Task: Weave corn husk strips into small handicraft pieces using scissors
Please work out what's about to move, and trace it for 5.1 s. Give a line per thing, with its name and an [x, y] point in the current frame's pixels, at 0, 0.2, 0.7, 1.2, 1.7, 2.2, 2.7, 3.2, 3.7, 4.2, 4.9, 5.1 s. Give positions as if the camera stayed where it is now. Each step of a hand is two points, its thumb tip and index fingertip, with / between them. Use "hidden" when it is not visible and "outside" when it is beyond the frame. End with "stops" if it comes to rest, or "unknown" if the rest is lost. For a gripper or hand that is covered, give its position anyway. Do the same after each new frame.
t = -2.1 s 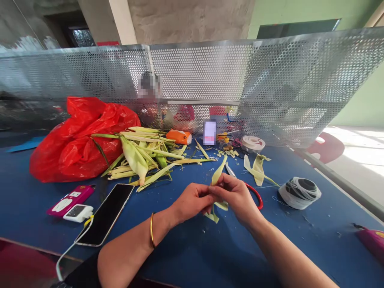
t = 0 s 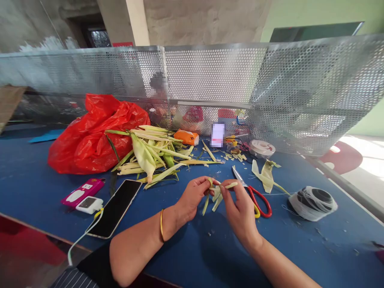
small woven corn husk strip piece: [214, 188] [214, 187] [215, 188] [212, 187] [210, 186] [216, 192] [212, 185] [214, 192] [220, 189] [224, 190] [220, 187] [219, 185]
left hand: [215, 180]/[218, 185] [215, 181]/[217, 186] [214, 181]/[215, 186] [214, 178]/[217, 183] [212, 176]/[216, 183] [224, 189]/[224, 196] [218, 181]/[216, 188] [223, 184]/[220, 190] [226, 190]/[217, 186] [225, 194]/[224, 197] [222, 184]/[216, 187] [221, 184]/[217, 186]
right hand: [224, 187]/[222, 190] [220, 182]/[221, 189] [219, 181]/[221, 191] [215, 184]/[218, 197] [221, 186]/[220, 192] [224, 181]/[224, 185] [218, 189]/[216, 190] [218, 195]/[215, 190] [223, 182]/[224, 187] [224, 181]/[226, 188] [229, 187]/[232, 198] [228, 190]/[231, 201]

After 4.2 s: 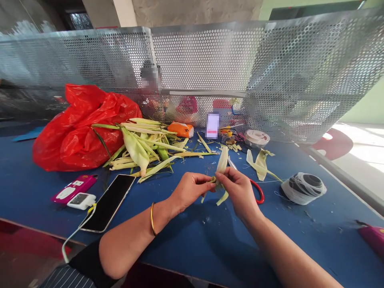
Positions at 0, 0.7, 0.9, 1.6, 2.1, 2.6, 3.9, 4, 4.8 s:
small woven corn husk strip piece: [217, 181] [212, 178] [211, 176] [213, 178] [211, 176] [210, 177] [217, 191] [217, 192] [220, 192]
left hand: [217, 185]/[217, 188] [214, 175]/[209, 178] [213, 175]/[210, 177] [214, 177]/[211, 178] [212, 174]/[209, 177] [213, 176]/[209, 178] [220, 194]/[220, 194] [221, 195]/[220, 194] [226, 198]/[222, 202]
right hand: [216, 172]/[219, 179] [221, 178]/[224, 188] [220, 180]/[223, 191] [220, 183]/[220, 193] [220, 174]/[216, 169] [217, 175]/[215, 177] [208, 182]/[214, 187] [209, 181]/[215, 186] [226, 163]/[225, 166]

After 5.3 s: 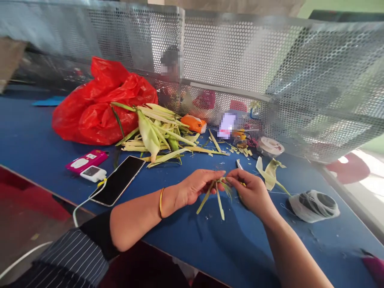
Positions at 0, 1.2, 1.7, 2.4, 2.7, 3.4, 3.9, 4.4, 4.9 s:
small woven corn husk strip piece: [219, 182] [215, 171] [214, 167] [218, 169] [225, 181] [231, 189] [227, 191] [223, 186] [226, 184]
left hand: [228, 173]/[226, 183] [226, 172]/[221, 178] [221, 166]/[218, 171] [225, 169]/[222, 170] [230, 187]/[231, 186] [236, 196]/[232, 199] [233, 191]/[227, 198] [228, 187]/[225, 192] [229, 182]/[226, 187]
right hand: [228, 177]/[227, 183] [210, 182]/[212, 194] [209, 192]/[212, 202] [219, 181]/[220, 190] [230, 173]/[228, 180] [229, 173]/[231, 180] [227, 173]/[226, 180] [228, 173]/[237, 188] [236, 170]/[235, 177]

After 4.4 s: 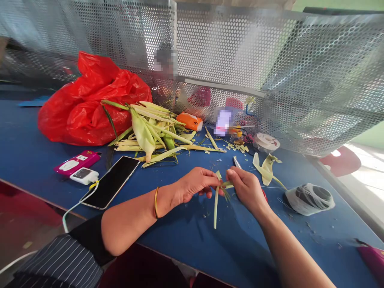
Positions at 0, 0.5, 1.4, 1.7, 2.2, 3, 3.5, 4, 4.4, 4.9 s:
small woven corn husk strip piece: [220, 183] [222, 181] [215, 166] [214, 166] [214, 164] [216, 166] [216, 169] [215, 171] [212, 169] [212, 168]
left hand: [225, 184]/[222, 189] [226, 179]/[223, 185] [221, 171]/[221, 171] [221, 170]/[220, 171] [220, 165]/[218, 171] [218, 164]/[219, 168] [226, 171]/[219, 175] [221, 166]/[219, 176] [220, 171]/[218, 173] [219, 172]/[218, 172]
right hand: [225, 170]/[234, 185] [233, 166]/[232, 174] [214, 184]/[216, 191] [212, 184]/[215, 193] [212, 183]/[211, 191] [221, 173]/[222, 182] [228, 171]/[226, 175] [230, 170]/[228, 176] [227, 172]/[226, 177] [230, 170]/[228, 176]

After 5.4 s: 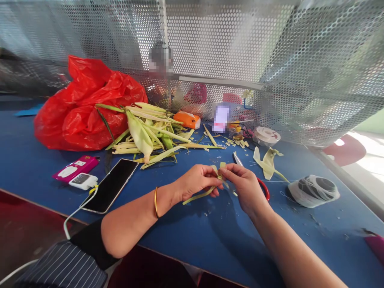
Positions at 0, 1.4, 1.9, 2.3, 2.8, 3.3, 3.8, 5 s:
small woven corn husk strip piece: [220, 172] [217, 169] [211, 164] [214, 164] [212, 163] [212, 162] [211, 165] [215, 171]
left hand: [227, 182]/[223, 183] [221, 168]/[223, 176] [218, 166]/[216, 169] [218, 163]/[219, 166] [220, 166]/[219, 165] [217, 161]/[218, 165] [221, 166]/[217, 169] [223, 173]/[222, 176]
right hand: [220, 168]/[221, 174] [235, 161]/[231, 164] [220, 172]/[225, 182] [226, 168]/[227, 175] [211, 176]/[214, 185] [221, 172]/[221, 183] [220, 172]/[219, 178] [221, 166]/[219, 171]

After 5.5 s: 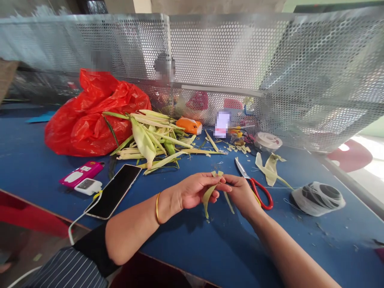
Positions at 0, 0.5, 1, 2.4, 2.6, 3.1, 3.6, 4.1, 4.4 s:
small woven corn husk strip piece: [217, 178] [210, 171] [215, 174] [211, 175] [213, 174] [219, 177] [215, 173] [216, 178] [220, 185]
left hand: [224, 178]/[224, 182] [215, 170]/[219, 172] [224, 178]/[221, 184] [218, 173]/[218, 175] [221, 176]/[219, 178] [225, 175]/[221, 180] [220, 170]/[219, 176] [223, 177]/[220, 183] [228, 184]/[223, 189]
right hand: [217, 182]/[213, 187] [215, 180]/[213, 179] [226, 173]/[224, 173] [206, 198]/[197, 196] [207, 197]/[200, 200] [222, 172]/[224, 181] [221, 174]/[223, 179] [221, 182]/[218, 178] [223, 178]/[221, 181]

